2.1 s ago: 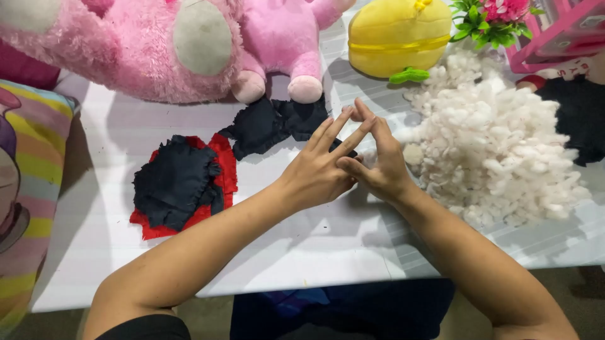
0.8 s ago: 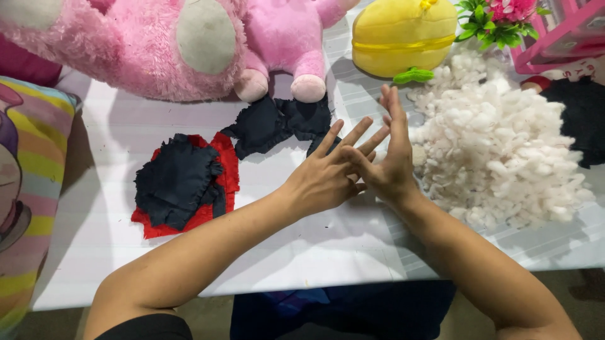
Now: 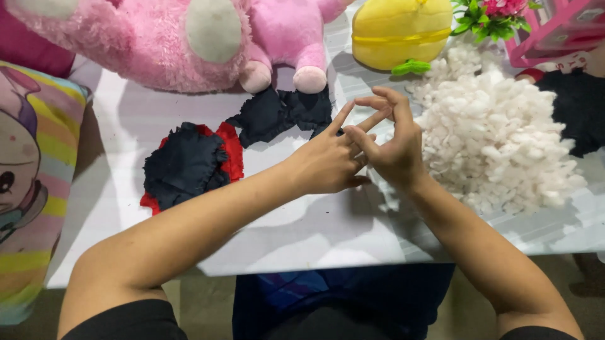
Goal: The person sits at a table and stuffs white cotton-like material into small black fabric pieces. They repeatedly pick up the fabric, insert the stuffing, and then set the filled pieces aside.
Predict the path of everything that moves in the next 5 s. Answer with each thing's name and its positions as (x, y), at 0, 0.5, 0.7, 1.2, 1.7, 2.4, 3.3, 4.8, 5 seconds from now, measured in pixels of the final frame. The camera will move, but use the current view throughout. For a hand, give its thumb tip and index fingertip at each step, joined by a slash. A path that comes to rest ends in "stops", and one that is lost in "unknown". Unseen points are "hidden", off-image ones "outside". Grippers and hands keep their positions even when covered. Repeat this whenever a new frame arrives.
small black fabric pouch: (326, 134) (326, 134) (326, 134) (326, 134) (335, 149) (338, 155) (341, 153) (345, 137) (344, 140)
small tuft of white stuffing: hidden (377, 152) (377, 152) (377, 152) (377, 152) (377, 152) (377, 152) (370, 150) (373, 138)
left hand: (373, 181)/(371, 156) (385, 241)/(424, 276) (444, 306)/(471, 244) (349, 154)/(349, 141) (337, 141)/(328, 122) (339, 136)/(335, 137) (338, 131)/(340, 131) (342, 128)/(343, 128) (345, 135)/(342, 131)
right hand: (347, 127)/(374, 91) (347, 198)/(370, 219) (350, 204)/(354, 205) (504, 268)/(508, 222) (476, 206)/(487, 159) (491, 141)/(478, 110) (384, 164)/(386, 141) (365, 146)/(370, 145) (370, 132)/(368, 131)

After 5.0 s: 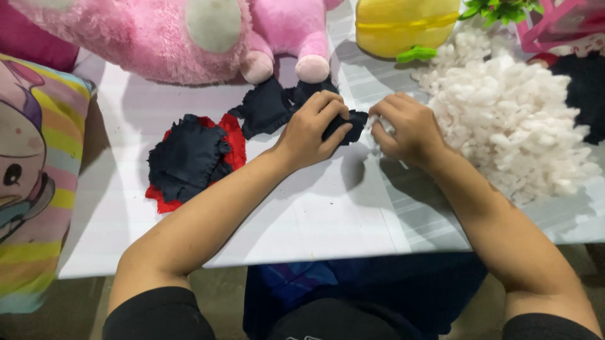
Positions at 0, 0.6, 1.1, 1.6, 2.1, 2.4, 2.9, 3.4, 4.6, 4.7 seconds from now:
small black fabric pouch: (349, 127) (351, 130) (352, 132) (351, 134) (353, 131) (353, 133) (349, 137) (351, 136) (367, 95) (365, 96)
small tuft of white stuffing: (379, 125) (382, 113) (378, 118) (373, 119) (379, 116) (372, 118) (364, 122) (365, 122) (398, 98) (395, 100)
left hand: (351, 121)/(347, 118) (351, 121)/(347, 122) (352, 122)/(350, 122) (353, 123)/(351, 123) (352, 123)/(352, 123) (352, 122)/(352, 124) (351, 123)/(354, 123) (355, 120)/(359, 121) (346, 159)/(338, 152) (342, 138)/(340, 128)
right hand: (376, 119)/(374, 119) (381, 106)/(375, 106) (375, 112)/(368, 110) (371, 113)/(365, 111) (374, 111)/(373, 105) (369, 110)/(365, 109) (361, 119)/(356, 114) (355, 129)/(355, 116) (394, 97)/(396, 96) (393, 100)/(394, 98)

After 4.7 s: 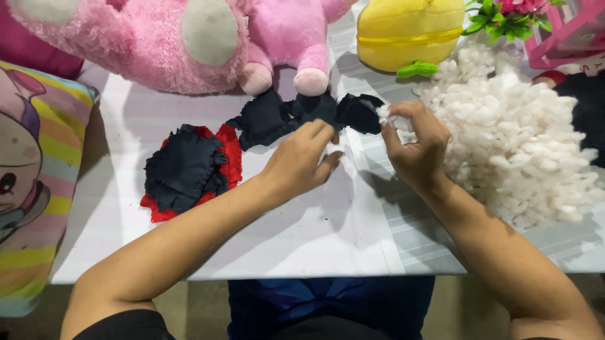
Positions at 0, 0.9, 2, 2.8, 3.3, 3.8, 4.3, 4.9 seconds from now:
small black fabric pouch: (360, 112) (334, 143) (337, 145) (342, 149) (341, 146) (337, 142) (337, 144) (340, 153)
small tuft of white stuffing: (390, 117) (354, 145) (346, 139) hidden hidden hidden hidden hidden
left hand: (337, 154)/(335, 143) (339, 148)/(344, 147) stops
right hand: (389, 116)/(389, 115) (352, 149)/(351, 145) (355, 145)/(349, 144) (355, 152)/(348, 150) (361, 147)/(352, 150) (362, 136)/(350, 136) (365, 139)/(364, 141) (353, 146)/(346, 147)

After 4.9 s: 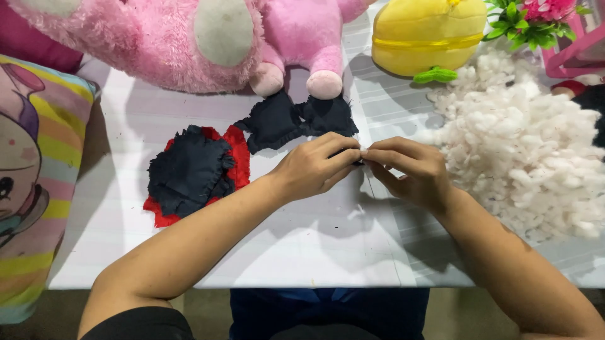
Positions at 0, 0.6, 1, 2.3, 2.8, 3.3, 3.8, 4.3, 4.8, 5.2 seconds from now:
small black fabric pouch: (354, 161) (354, 160) (354, 158) (361, 160) (356, 165) (354, 163) (355, 163) (354, 159) (351, 156) (347, 151)
left hand: (355, 161)/(361, 158) (353, 156)/(361, 151) (355, 159)/(362, 151) (355, 155)/(366, 153) (361, 167)/(369, 155) (356, 156)/(363, 159) (355, 156)/(362, 159) (355, 161)/(358, 154) (356, 159)/(349, 155) (352, 154)/(348, 148)
right hand: (368, 155)/(361, 156) (369, 161)/(359, 154) (377, 153)/(362, 157) (364, 158)/(362, 153) (359, 166)/(364, 164) (366, 159)/(358, 161) (367, 162)/(355, 160) (369, 158)/(359, 152) (361, 164)/(378, 161) (372, 165)/(368, 155)

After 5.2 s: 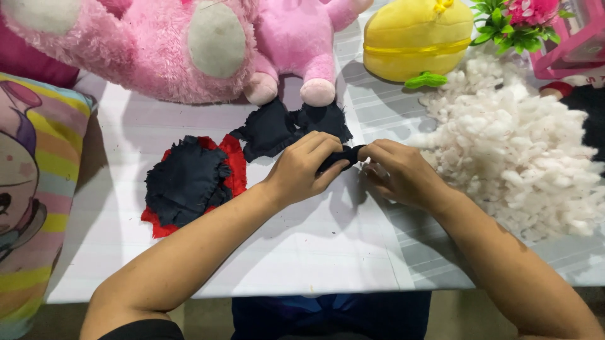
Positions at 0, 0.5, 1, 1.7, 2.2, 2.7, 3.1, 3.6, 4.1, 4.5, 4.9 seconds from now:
small black fabric pouch: (341, 157) (347, 158) (347, 157) (347, 164) (346, 164) (349, 168) (352, 168) (356, 168) (349, 164) stops
left hand: (345, 159)/(341, 154) (345, 162)/(343, 160) (346, 162)/(346, 159) (349, 168)/(349, 166) (350, 169)/(349, 166) (348, 165)/(351, 165) (350, 164)/(353, 165) (352, 165)/(356, 165) (348, 167)/(351, 165) (348, 166)/(353, 166) (348, 169)/(346, 169)
right hand: (366, 170)/(362, 160) (372, 145)/(374, 143) (373, 147)/(366, 146) (364, 155)/(358, 154) (361, 160)/(352, 160) (360, 163)/(355, 165) (355, 171)/(352, 163) (359, 166)/(353, 164) (362, 161)/(358, 163) (364, 157)/(358, 161) (372, 147)/(368, 150)

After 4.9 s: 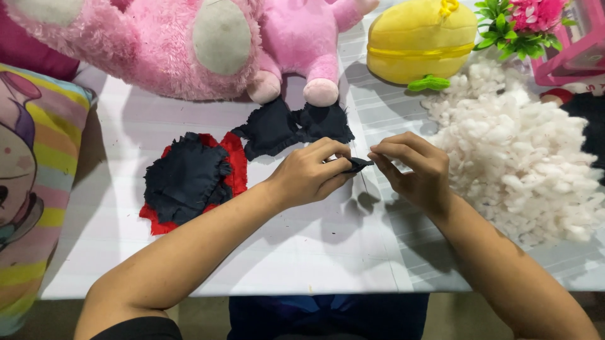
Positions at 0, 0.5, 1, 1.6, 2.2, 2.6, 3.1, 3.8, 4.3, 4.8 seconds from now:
small black fabric pouch: (354, 165) (354, 163) (345, 163) (350, 166) (354, 180) (354, 176) (352, 175) (348, 164) (336, 148) (340, 154)
left hand: (350, 170)/(348, 170) (351, 163)/(351, 161) (351, 166)/(352, 144) (345, 156)/(345, 149) (350, 170)/(349, 169) (349, 166)/(353, 162) (349, 166)/(354, 160) (337, 151)/(355, 149) (316, 128)/(328, 129) (321, 133)/(334, 136)
right hand: (375, 149)/(371, 151) (366, 164)/(364, 151) (353, 170)/(358, 167) (359, 173)/(350, 159) (360, 184)/(358, 185) (364, 182)/(356, 179) (363, 182)/(363, 183) (365, 160)/(377, 157) (361, 165)/(382, 163) (373, 179)/(376, 171)

